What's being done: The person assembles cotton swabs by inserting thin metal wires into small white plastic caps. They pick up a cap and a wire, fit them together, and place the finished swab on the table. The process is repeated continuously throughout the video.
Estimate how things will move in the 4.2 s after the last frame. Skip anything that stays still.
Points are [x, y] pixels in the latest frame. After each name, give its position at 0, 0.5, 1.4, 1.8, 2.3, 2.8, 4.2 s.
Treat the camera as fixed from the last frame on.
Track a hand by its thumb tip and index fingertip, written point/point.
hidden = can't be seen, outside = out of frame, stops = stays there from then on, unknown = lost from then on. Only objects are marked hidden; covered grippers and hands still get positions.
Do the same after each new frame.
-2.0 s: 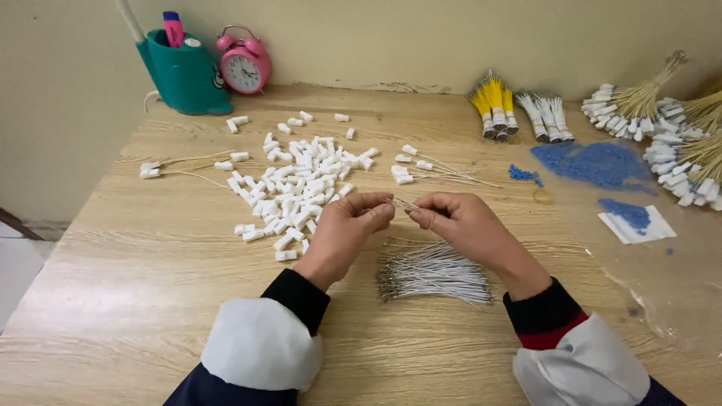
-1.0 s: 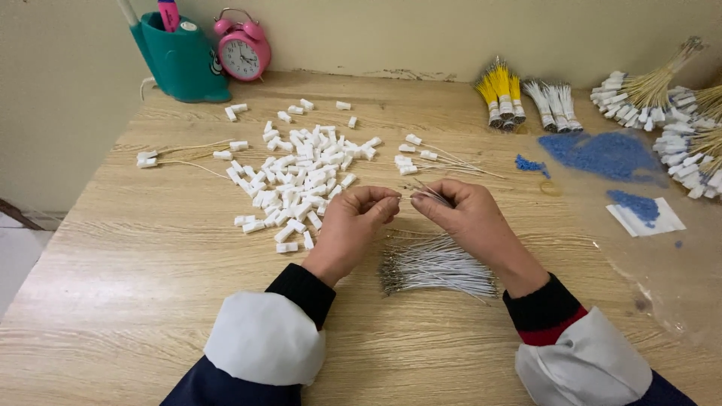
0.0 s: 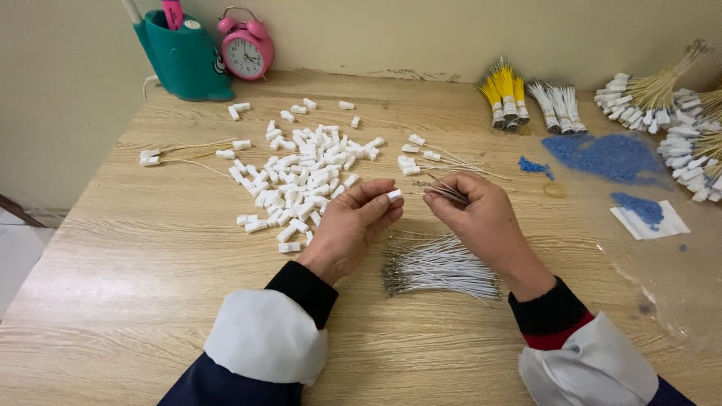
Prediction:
small bunch of thin white wires: [446, 192] [441, 194] [435, 199] [428, 200] [438, 187] [436, 182] [430, 200]
white plastic cap: [395, 195] [395, 197] [399, 201] [403, 203] [410, 186] [417, 177] [417, 177]
left hand: [388, 199]/[392, 184] [385, 193]/[393, 188] [388, 194]/[395, 191] [392, 196]/[397, 194] [350, 191]/[351, 172] [344, 234]/[342, 225] [378, 186]/[379, 190]
right hand: [430, 203]/[428, 194] [427, 201]/[425, 196] [424, 206]/[421, 202] [422, 206]/[418, 202] [434, 194]/[432, 189] [433, 186]/[426, 187] [416, 207]/[413, 203]

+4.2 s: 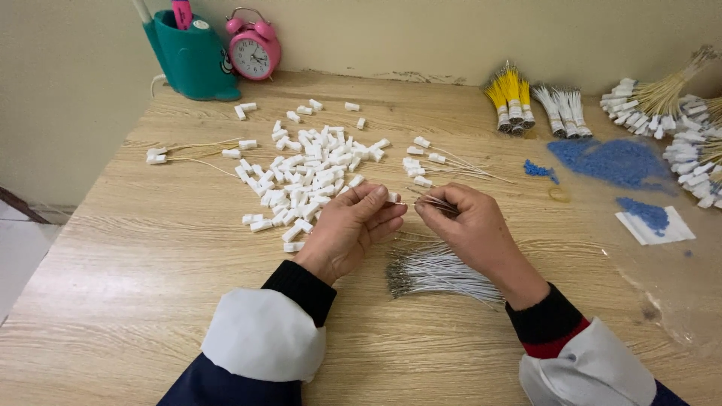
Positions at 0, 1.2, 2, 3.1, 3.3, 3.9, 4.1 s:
small bunch of thin white wires: [434, 202] [427, 204] [439, 183] [414, 197] [418, 192] [421, 194] [429, 197]
white plastic cap: [391, 197] [405, 203] [409, 185] stops
left hand: [383, 188]/[384, 192] [398, 193]/[394, 203] [352, 189]/[358, 188] [399, 191]/[401, 195] [398, 188]/[401, 194] [408, 202]/[405, 203] [406, 198]/[404, 201]
right hand: [421, 209]/[417, 205] [419, 209]/[414, 207] [442, 186]/[433, 179] [420, 203]/[412, 201] [424, 198]/[418, 198] [422, 197]/[418, 196] [417, 204]/[417, 197]

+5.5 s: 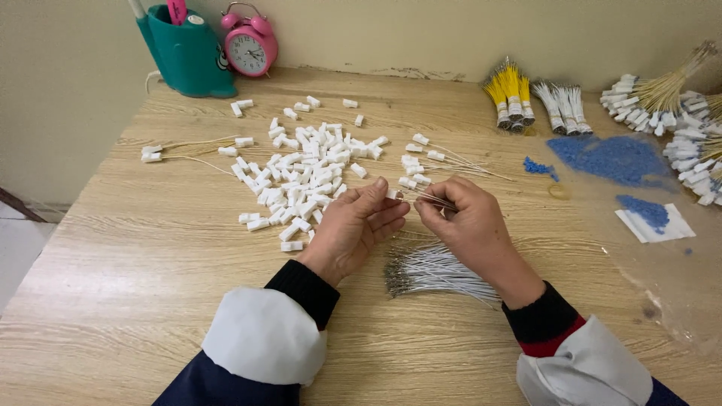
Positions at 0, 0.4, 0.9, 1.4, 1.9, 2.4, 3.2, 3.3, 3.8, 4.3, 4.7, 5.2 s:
small bunch of thin white wires: [433, 200] [427, 202] [421, 204] [437, 186] [428, 185] [430, 184] [436, 198] [438, 198] [430, 199] [432, 199] [429, 202] [425, 203]
white plastic cap: [393, 194] [399, 197] [400, 200] [413, 185] [415, 183] [415, 183] hidden hidden hidden hidden hidden hidden
white plastic cap: [359, 170] [359, 170] [359, 170] [359, 170] hidden hidden [382, 178] [382, 182] [386, 189] [395, 192] [402, 198] [405, 202]
left hand: [383, 178]/[383, 193] [391, 182]/[390, 196] [393, 185]/[390, 198] [372, 175]/[371, 158] [355, 177]/[357, 182] [369, 198]/[371, 196] [384, 188]/[385, 170] [379, 184]/[381, 171] [384, 184]/[385, 176] [390, 187]/[389, 181] [394, 190]/[394, 187] [398, 194]/[396, 192]
right hand: [420, 205]/[421, 202] [417, 208]/[418, 204] [416, 208]/[414, 203] [432, 192]/[430, 188] [431, 189]/[422, 187] [427, 193]/[419, 192] [421, 201]/[421, 195] [422, 201]/[422, 193] [422, 205]/[420, 199] [425, 203]/[424, 201] [425, 204]/[423, 201] [420, 205]/[417, 203]

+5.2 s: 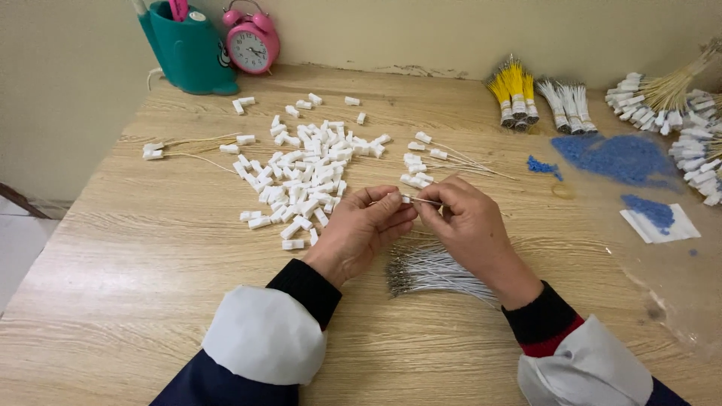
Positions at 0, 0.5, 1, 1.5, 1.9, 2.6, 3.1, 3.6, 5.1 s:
small bunch of thin white wires: [425, 201] [435, 188] [421, 195] [416, 194] [414, 196] [416, 196] [417, 197] [417, 199] hidden
white plastic cap: hidden hidden hidden [366, 186] [384, 187] [391, 191] [391, 191] [398, 195] [412, 197]
left hand: [398, 192]/[396, 190] [345, 191]/[346, 177] [345, 199]/[346, 201] [366, 192]/[373, 173] [382, 188]/[381, 177] [385, 187]/[385, 179] [386, 188]/[385, 180] [393, 193]/[391, 184] [333, 214]/[333, 199]
right hand: [420, 203]/[417, 201] [434, 191]/[431, 187] [422, 201]/[413, 194] [421, 196]/[417, 192] [421, 200]/[418, 195] [422, 201]/[420, 198] [425, 200]/[421, 198] [422, 203]/[419, 200] [422, 233]/[422, 222]

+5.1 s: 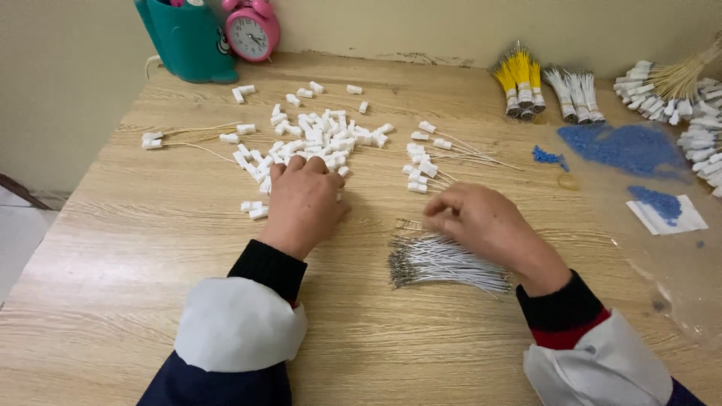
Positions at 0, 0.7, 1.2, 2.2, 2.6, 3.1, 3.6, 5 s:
small bunch of thin white wires: hidden [426, 234] [427, 199] [432, 191] [444, 196] [424, 192] [418, 196] [453, 187]
left hand: [337, 205]/[337, 190] [423, 259]/[417, 243] [424, 257]/[417, 248] [351, 168]/[354, 157] [338, 204]/[338, 198] [401, 196]/[403, 185] [405, 194]/[408, 191] [386, 183]/[397, 181]
right hand: [428, 224]/[427, 213] [434, 240]/[444, 241] [442, 203]/[439, 208] [434, 200]/[428, 192] [435, 203]/[433, 195] [428, 202]/[427, 201] [426, 201]/[422, 202] [432, 198]/[431, 192]

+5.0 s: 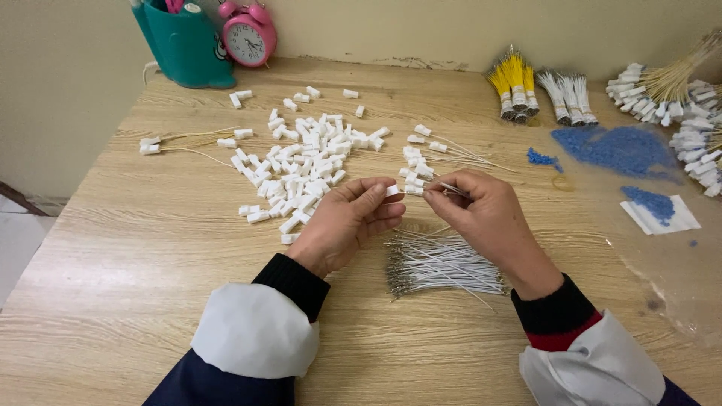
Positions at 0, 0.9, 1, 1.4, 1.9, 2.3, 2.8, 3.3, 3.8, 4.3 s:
small bunch of thin white wires: [448, 188] [434, 193] [434, 193] [429, 195] [430, 189] [445, 163] [431, 169] [423, 176] [414, 187] [415, 188]
white plastic cap: [391, 191] [398, 197] [399, 197] [400, 197] [402, 193] [413, 200] stops
left hand: [382, 185]/[392, 184] [389, 188]/[396, 187] [389, 188]/[396, 187] [392, 190]/[397, 189] [354, 169]/[357, 156] [333, 200]/[331, 180] [337, 177]/[338, 179] [395, 185]/[407, 166] [406, 184]/[407, 185] [404, 183]/[405, 183]
right hand: [427, 199]/[426, 193] [423, 199]/[420, 192] [422, 199]/[419, 193] [417, 201]/[413, 198] [424, 196]/[422, 191] [447, 175]/[439, 167] [438, 177]/[431, 178] [435, 187]/[429, 186] [428, 196]/[420, 194] [425, 196]/[415, 196]

